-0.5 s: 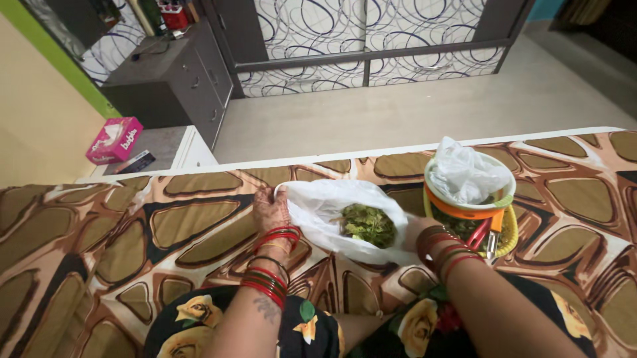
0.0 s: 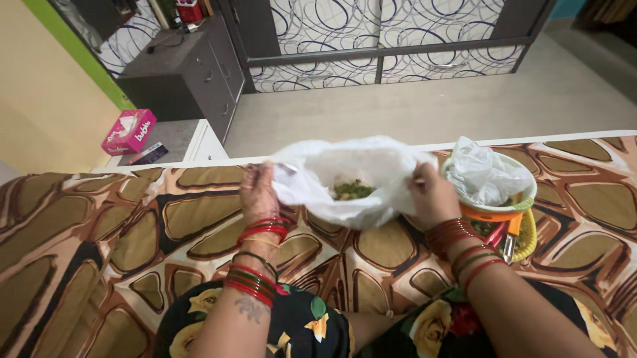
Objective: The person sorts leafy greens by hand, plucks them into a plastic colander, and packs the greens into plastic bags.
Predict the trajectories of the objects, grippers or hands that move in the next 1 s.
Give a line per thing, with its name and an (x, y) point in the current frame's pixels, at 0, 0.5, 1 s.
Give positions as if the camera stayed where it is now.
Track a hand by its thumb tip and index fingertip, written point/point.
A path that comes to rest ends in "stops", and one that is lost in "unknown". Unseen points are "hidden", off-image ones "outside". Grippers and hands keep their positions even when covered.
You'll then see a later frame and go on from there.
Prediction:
white plastic bag with leafy greens: (348, 183) (347, 205) (339, 213)
left hand: (268, 165)/(267, 164) (315, 186)/(294, 166) (322, 196)/(312, 180)
right hand: (411, 174)/(423, 169) (382, 206)/(382, 193) (379, 216)/(372, 208)

